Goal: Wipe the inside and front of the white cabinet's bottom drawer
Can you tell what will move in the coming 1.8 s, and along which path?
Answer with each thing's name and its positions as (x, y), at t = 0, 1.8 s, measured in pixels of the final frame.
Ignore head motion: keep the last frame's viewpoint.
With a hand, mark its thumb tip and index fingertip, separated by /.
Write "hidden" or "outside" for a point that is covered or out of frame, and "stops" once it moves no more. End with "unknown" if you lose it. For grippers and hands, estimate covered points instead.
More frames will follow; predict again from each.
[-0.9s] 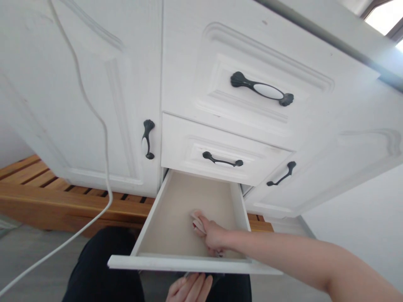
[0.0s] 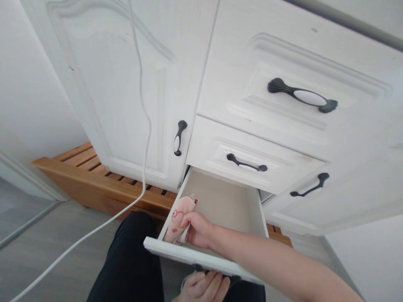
pink patterned cloth: (180, 218) (281, 301)
white drawer with black handle: (211, 265) (216, 228)
left hand: (220, 282)/(225, 283) (219, 247)/(227, 239)
right hand: (181, 229)/(173, 224) (255, 289)/(249, 275)

